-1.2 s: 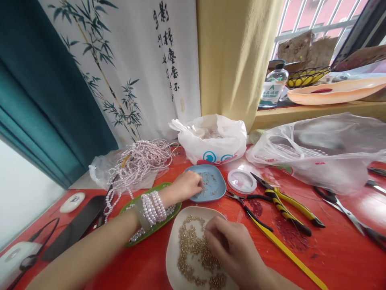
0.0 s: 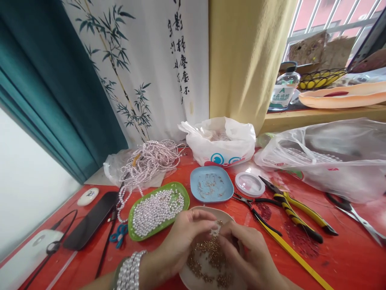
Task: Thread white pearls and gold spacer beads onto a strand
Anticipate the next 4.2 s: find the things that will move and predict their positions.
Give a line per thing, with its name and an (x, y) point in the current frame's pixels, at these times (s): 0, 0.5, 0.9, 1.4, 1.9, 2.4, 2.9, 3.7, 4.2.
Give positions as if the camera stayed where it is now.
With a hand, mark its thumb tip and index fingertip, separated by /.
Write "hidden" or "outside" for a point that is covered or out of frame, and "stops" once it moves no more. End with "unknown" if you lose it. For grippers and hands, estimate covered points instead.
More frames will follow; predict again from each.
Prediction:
left hand: (216, 226)/(214, 219) (214, 217)/(213, 221) (215, 216)/(212, 222) (218, 222)/(214, 225) (217, 224)/(214, 225) (218, 225)/(215, 224) (206, 216)/(209, 208) (143, 218)/(152, 210) (169, 201)/(173, 200)
right hand: (222, 235)/(225, 251) (223, 231)/(227, 247) (223, 233)/(225, 248) (221, 234)/(224, 249) (222, 234)/(226, 248) (220, 233)/(224, 248) (219, 229)/(220, 241) stops

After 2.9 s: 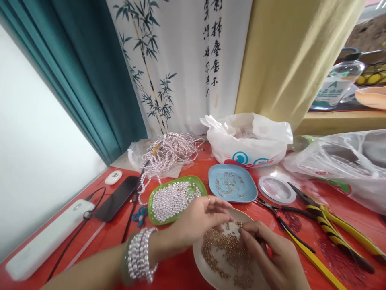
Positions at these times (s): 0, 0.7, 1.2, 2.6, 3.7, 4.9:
left hand: (231, 216)/(232, 208) (163, 206)/(171, 199) (187, 194)/(190, 193) (188, 192)/(190, 192) (178, 190)/(185, 189) (185, 196)/(185, 197)

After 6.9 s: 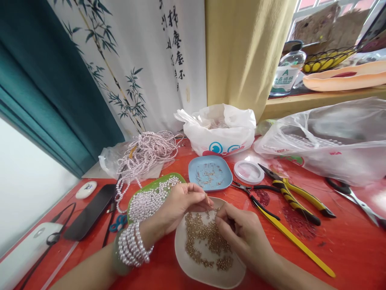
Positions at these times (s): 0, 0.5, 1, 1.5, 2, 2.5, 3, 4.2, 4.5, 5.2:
left hand: (207, 195)/(204, 197) (207, 196)/(205, 198) (208, 198)/(206, 200) (208, 198)/(206, 200) (209, 198)/(206, 200) (208, 199)/(206, 199) (209, 199)/(206, 199) (208, 201)/(207, 201) (209, 203)/(208, 203) (213, 204)/(207, 194)
right hand: (220, 217)/(223, 230) (220, 218)/(223, 231) (220, 218)/(223, 231) (219, 219)/(223, 233) (220, 219)/(222, 232) (218, 214)/(220, 226) (219, 217)/(223, 231) (220, 217)/(223, 230) (220, 215)/(224, 228) (221, 206)/(220, 216)

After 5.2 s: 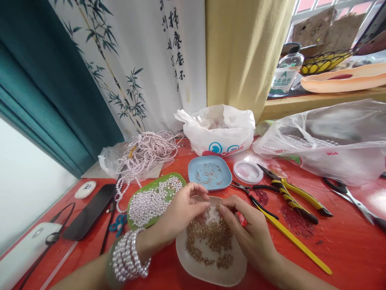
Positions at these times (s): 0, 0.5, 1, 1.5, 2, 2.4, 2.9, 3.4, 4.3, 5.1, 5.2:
left hand: (213, 203)/(207, 194) (223, 215)/(217, 215) (220, 214)/(217, 214) (219, 210)/(218, 210) (217, 210)/(215, 211) (213, 205)/(211, 211) (212, 203)/(212, 208) (214, 207)/(213, 212) (210, 208)/(210, 209) (212, 209)/(214, 212) (213, 209)/(213, 212)
right hand: (221, 205)/(219, 215) (220, 207)/(220, 218) (220, 204)/(215, 207) (218, 203)/(213, 204) (220, 207)/(215, 205) (220, 203)/(213, 203) (221, 212)/(214, 207) (224, 211)/(220, 219) (217, 213)/(215, 220) (220, 210)/(222, 224) (220, 209)/(224, 225)

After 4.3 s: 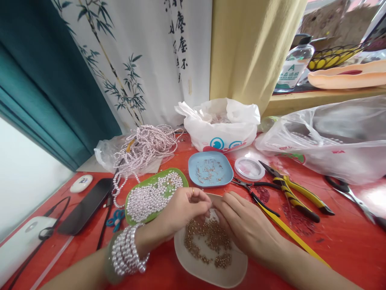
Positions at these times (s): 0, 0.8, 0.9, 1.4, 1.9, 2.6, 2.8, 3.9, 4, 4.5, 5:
left hand: (211, 205)/(211, 206) (215, 206)/(215, 209) (215, 206)/(215, 209) (215, 206)/(215, 208) (216, 206)/(215, 209) (215, 204)/(214, 209) (216, 204)/(215, 208) (217, 204)/(214, 211) (217, 204)/(214, 210) (216, 205)/(213, 209) (215, 205)/(219, 206)
right hand: (219, 210)/(216, 217) (223, 207)/(224, 221) (223, 207)/(226, 222) (226, 206)/(225, 221) (226, 206)/(226, 223) (225, 207)/(226, 222) (225, 207)/(226, 222) (225, 207)/(224, 219) (226, 207)/(227, 222) (226, 207)/(226, 222) (224, 206)/(224, 219)

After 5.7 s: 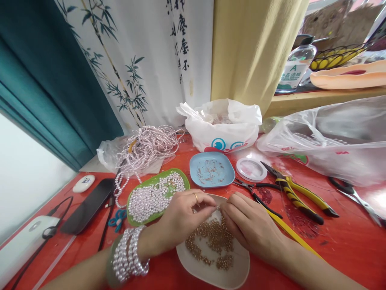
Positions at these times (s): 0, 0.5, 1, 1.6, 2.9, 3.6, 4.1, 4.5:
thin beading strand with gold end: (218, 207) (217, 207) (217, 207) (217, 209) (218, 216) (216, 214) (216, 217) (214, 218)
left hand: (216, 207)/(218, 208) (214, 210)/(215, 210) (213, 208)/(218, 211) (208, 211)/(213, 216) (218, 222)/(221, 213) (218, 215)/(220, 213) (214, 218)/(219, 214) (212, 220)/(215, 221)
right hand: (225, 209)/(225, 222) (226, 209)/(225, 221) (225, 209)/(219, 210) (229, 210)/(225, 220) (223, 215)/(219, 220) (224, 215)/(220, 219) (220, 217)/(216, 217) (222, 221)/(224, 226)

